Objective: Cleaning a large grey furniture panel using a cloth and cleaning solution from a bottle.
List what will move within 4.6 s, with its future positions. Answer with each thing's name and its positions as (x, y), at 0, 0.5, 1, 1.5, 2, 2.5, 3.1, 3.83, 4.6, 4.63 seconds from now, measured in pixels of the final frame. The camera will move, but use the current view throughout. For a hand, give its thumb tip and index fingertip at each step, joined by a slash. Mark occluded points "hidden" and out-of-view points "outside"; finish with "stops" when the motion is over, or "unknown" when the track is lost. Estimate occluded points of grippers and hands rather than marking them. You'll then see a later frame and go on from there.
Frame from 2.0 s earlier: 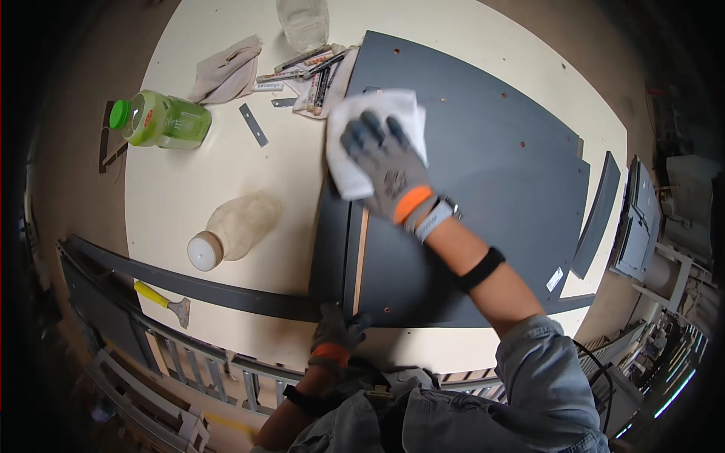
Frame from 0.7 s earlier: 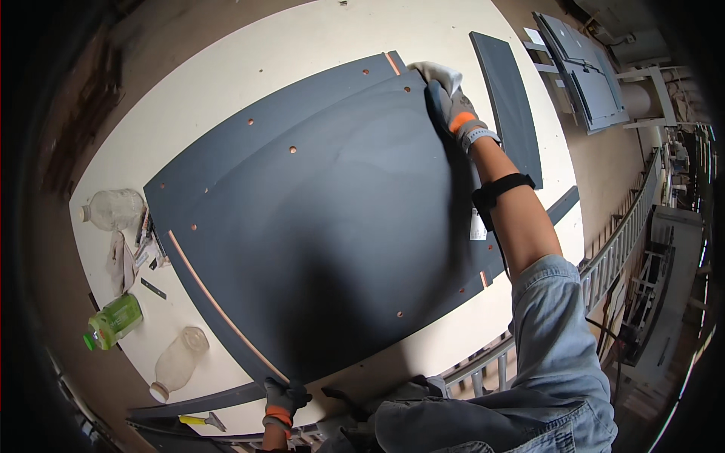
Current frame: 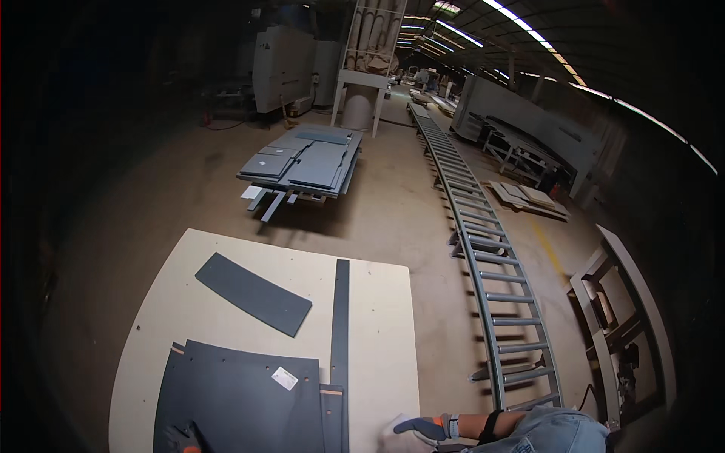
white cleaning cloth: hidden hidden hidden outside (397, 403) (370, 366) (348, 382) outside hidden hidden
large grey furniture panel: (244, 410) (277, 436) (322, 446) outside (212, 447) (218, 434) (265, 450) (252, 442) stops
left hand: (191, 425)/(169, 427) (221, 431)/(196, 434) outside outside unknown

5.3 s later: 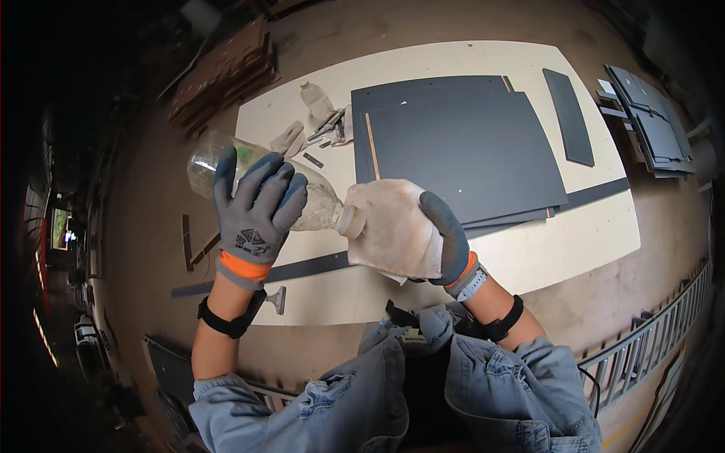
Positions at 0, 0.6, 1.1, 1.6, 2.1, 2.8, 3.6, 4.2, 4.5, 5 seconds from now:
white cleaning cloth: (393, 229) (376, 211) (446, 216) (500, 218) (556, 184) (451, 112) (506, 147) (516, 315) (509, 363) (483, 419)
clear plastic bottle with white cap: (275, 188) (305, 196) (308, 193) (311, 196) (315, 190) stops
left hand: (287, 194)/(301, 182) (315, 210)/(303, 178) (327, 195)/(302, 188) (322, 209)/(304, 202) (456, 184)/(439, 155) (449, 186)/(434, 155) (464, 175)/(451, 155) (424, 224)/(417, 203) (405, 223)/(399, 203) (448, 232)/(429, 219)
right hand: (431, 195)/(387, 192) (349, 214)/(347, 174) (491, 200)/(456, 184) (534, 216)/(511, 198) (534, 186)/(555, 181) (442, 123)/(445, 105) (528, 138)/(508, 135) (540, 349)/(545, 345) (509, 362)/(517, 359) (491, 415)/(490, 410)

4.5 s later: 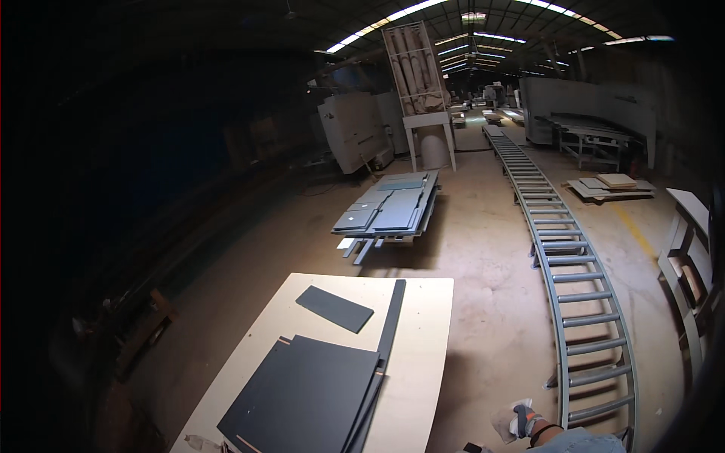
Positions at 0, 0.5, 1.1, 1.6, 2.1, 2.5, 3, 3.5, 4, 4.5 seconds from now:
white cleaning cloth: (512, 420) (574, 432) (562, 417) (572, 439) (558, 417) (567, 414) (564, 398) (557, 396) (528, 375) (486, 373)
left hand: outside (346, 449)/outside outside outside outside outside (362, 411)/(344, 413) (358, 444)/(337, 448) outside outside
right hand: (510, 421)/(513, 412) (570, 426)/(567, 427) (565, 404)/(557, 406) (579, 428)/(569, 432) (565, 408)/(558, 409) (576, 402)/(566, 401) (574, 387)/(563, 389) (569, 383)/(557, 386) (537, 358)/(522, 362) (494, 356)/(480, 363)

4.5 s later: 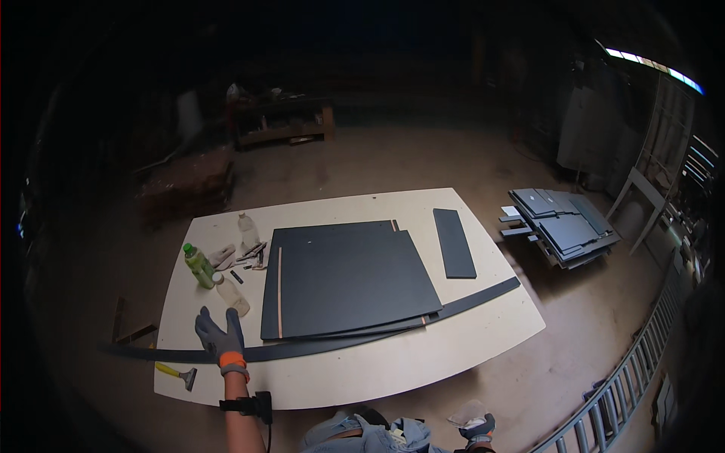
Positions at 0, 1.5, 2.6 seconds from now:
white cleaning cloth: (468, 416) (493, 376) (410, 263)
left hand: (228, 313)/(201, 309) (164, 245)/(156, 202) (333, 300)/(320, 279)
right hand: (488, 414)/(476, 405) (521, 376)/(506, 362) (401, 272)/(419, 259)

